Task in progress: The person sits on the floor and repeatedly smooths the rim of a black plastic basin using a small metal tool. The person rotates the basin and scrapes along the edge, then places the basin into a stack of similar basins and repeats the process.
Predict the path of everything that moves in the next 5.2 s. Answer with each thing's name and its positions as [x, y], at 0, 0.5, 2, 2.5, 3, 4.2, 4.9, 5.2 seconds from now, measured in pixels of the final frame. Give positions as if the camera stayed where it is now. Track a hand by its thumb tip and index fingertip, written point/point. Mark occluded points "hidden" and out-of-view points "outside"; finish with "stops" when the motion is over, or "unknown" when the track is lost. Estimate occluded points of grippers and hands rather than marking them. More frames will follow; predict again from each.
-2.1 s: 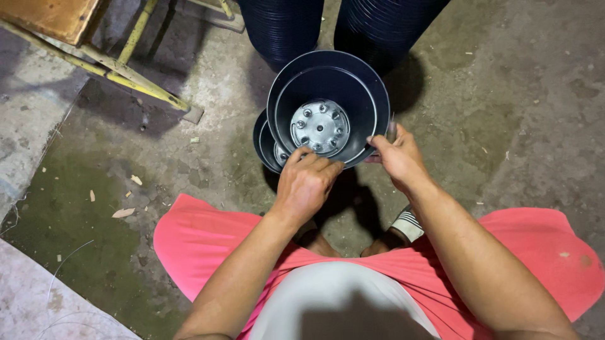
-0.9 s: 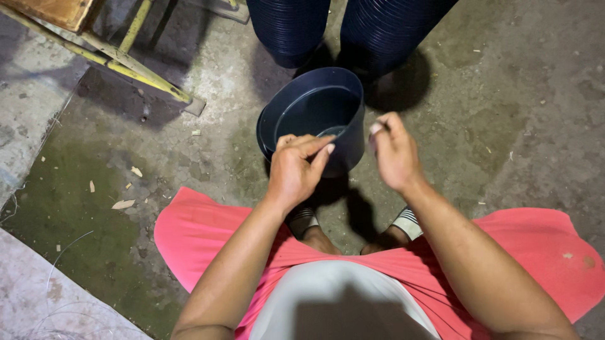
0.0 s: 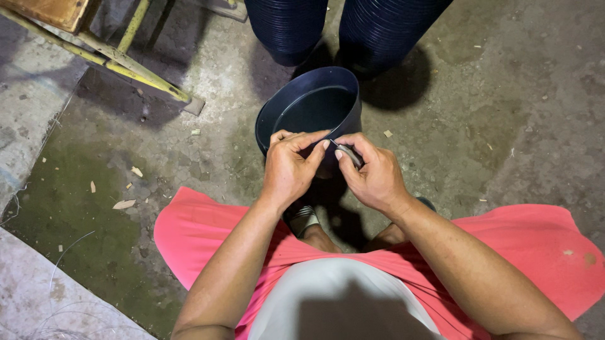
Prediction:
small metal scraping tool: [348, 154] [354, 152] hidden hidden hidden [401, 153] [380, 153] [374, 157]
black plastic basin: [313, 118] [315, 111] outside outside hidden hidden hidden hidden
black plastic basin: [268, 138] [268, 138] [268, 138] [268, 138] [305, 128] [300, 123] [338, 134] [339, 130]
left hand: [327, 145]/[329, 133] [334, 154]/[341, 134] [413, 65]/[416, 44] outside [350, 155]/[339, 147] [338, 145]/[332, 147] [332, 143]/[334, 130] [343, 148]/[344, 137]
right hand: [339, 155]/[339, 142] [344, 153]/[353, 139] [376, 192]/[370, 184] [385, 188]/[380, 182] [399, 178]/[403, 173] [387, 155]/[394, 139] [367, 154]/[368, 139] [362, 156]/[363, 141]

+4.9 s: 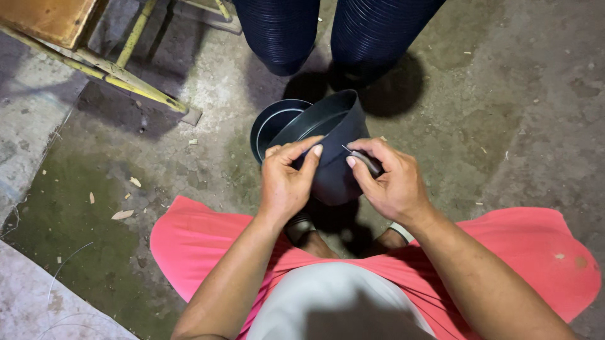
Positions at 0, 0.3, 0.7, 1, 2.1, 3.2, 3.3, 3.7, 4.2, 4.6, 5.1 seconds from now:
small metal scraping tool: [364, 161] [358, 164] [360, 166] [360, 167] [361, 170] [456, 103] [455, 102] [405, 109] [352, 172] stops
black plastic basin: [323, 144] [324, 140] [324, 143] [324, 146] [316, 131] [365, 129] [363, 130] [339, 145] [318, 155] stops
left hand: [320, 151]/[321, 140] [330, 156]/[330, 146] [331, 160]/[333, 148] [331, 162]/[332, 151] [329, 176]/[337, 160] [317, 196]/[330, 184] [316, 199]/[330, 186] [327, 172]/[332, 162] [325, 167]/[324, 154] [325, 167]/[325, 156] [329, 169]/[330, 157]
right hand: [352, 161]/[353, 147] [348, 163]/[348, 149] [349, 166]/[348, 152] [348, 167]/[348, 155] [353, 176]/[352, 168] [425, 97]/[437, 112] [425, 97]/[436, 113] [406, 112]/[401, 119] [340, 171]/[339, 160] stops

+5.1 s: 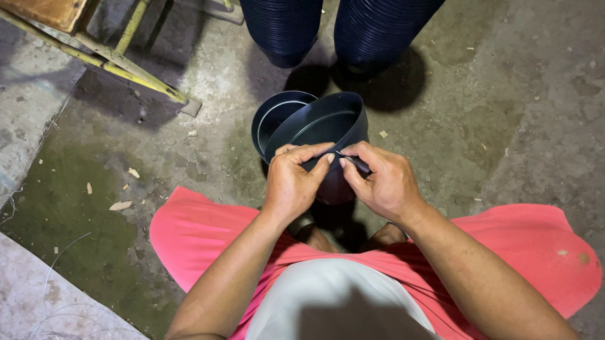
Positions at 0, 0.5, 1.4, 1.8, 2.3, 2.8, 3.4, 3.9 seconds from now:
small metal scraping tool: [356, 164] [357, 163] [399, 130] [404, 120] [405, 119] [399, 122] [348, 159] [349, 160]
black plastic basin: [321, 142] [312, 121] [320, 127] [330, 117] [331, 115] [323, 117] [312, 126] [313, 127]
left hand: [332, 158]/[333, 146] [341, 170]/[347, 152] [362, 183]/[366, 163] [337, 184]/[346, 170] [327, 184]/[332, 172] [328, 170]/[330, 162] [324, 151]/[323, 142] [324, 153]/[325, 143]
right hand: [343, 164]/[344, 153] [346, 164]/[356, 155] [373, 129]/[378, 130] [376, 117]/[389, 125] [379, 118]/[384, 119] [388, 110]/[384, 124] [336, 160]/[337, 147] [337, 160]/[338, 150]

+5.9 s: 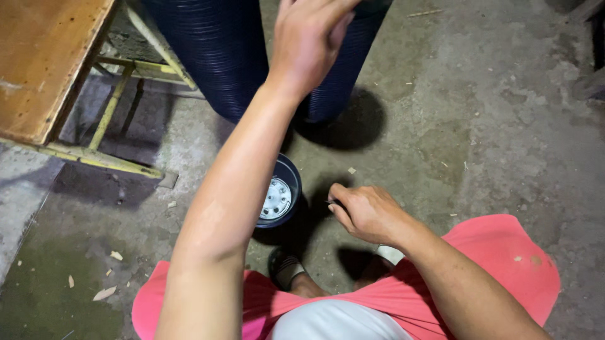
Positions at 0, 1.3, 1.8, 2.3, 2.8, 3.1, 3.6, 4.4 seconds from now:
small metal scraping tool: [334, 202] [337, 201] [331, 193] [310, 197] [309, 200] [311, 202] [320, 201] [381, 138]
black plastic basin: [277, 191] [252, 187] [263, 188] [263, 186] [263, 187] [253, 181] [259, 174] [300, 171]
left hand: [349, 15]/outside [298, 199]/[293, 203] [253, 185]/[251, 178] [282, 198]/[280, 186] [285, 201]/[284, 190] [289, 207]/[288, 194] [291, 211]/[292, 199] [293, 242]/[300, 230]
right hand: [333, 210]/[335, 201] [327, 206]/[331, 196] [321, 198]/[319, 189] [302, 199]/[299, 188] [298, 202]/[296, 191] [303, 208]/[305, 196] [314, 208]/[312, 201] [358, 138]/[369, 148]

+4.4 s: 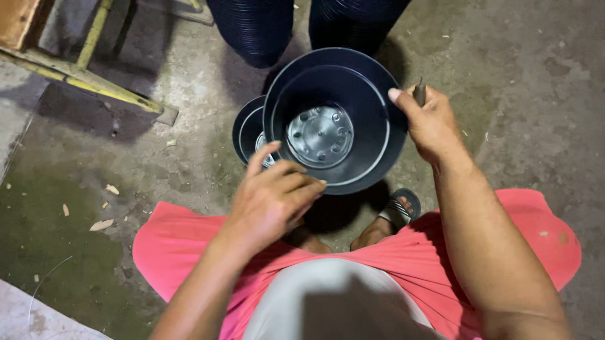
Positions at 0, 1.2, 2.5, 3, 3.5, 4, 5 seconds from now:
small metal scraping tool: [419, 94] [379, 115] [330, 159] [333, 158] [386, 127] [404, 101] [380, 113]
black plastic basin: [335, 121] [296, 132] [277, 126] [281, 120] [267, 100] [323, 119] [305, 117]
left hand: [313, 198]/[322, 187] [307, 166]/[308, 157] [308, 164]/[311, 148] [312, 165]/[314, 150] [304, 163]/[310, 145] [315, 193]/[325, 178] [307, 188]/[311, 176]
right hand: [393, 91]/[402, 105] [369, 115]/[367, 116] [320, 162]/[326, 152] [322, 162]/[325, 152] [364, 126]/[373, 133] [377, 94]/[386, 107] [355, 115]/[363, 120]

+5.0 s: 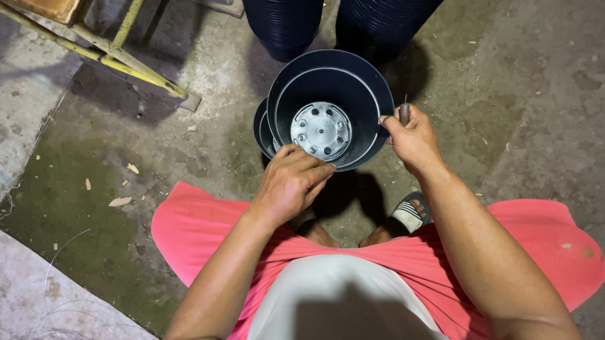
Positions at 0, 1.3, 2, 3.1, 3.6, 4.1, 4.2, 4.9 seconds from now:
small metal scraping tool: [405, 113] [350, 153] [350, 153] [370, 152] [375, 157] [373, 154] [376, 153] [384, 154]
black plastic basin: [330, 111] [314, 125] [313, 125] [325, 100] [394, 16] outside outside hidden
left hand: [327, 180]/[333, 168] [327, 146]/[326, 138] [326, 147]/[326, 138] [327, 146]/[335, 133] outside outside outside [331, 150]/[326, 153]
right hand: [379, 114]/[387, 119] [340, 154]/[339, 140] [340, 155]/[341, 142] [360, 156]/[360, 148] [370, 163]/[370, 152] [373, 162]/[376, 153] [377, 162]/[379, 153] [378, 159]/[380, 149]

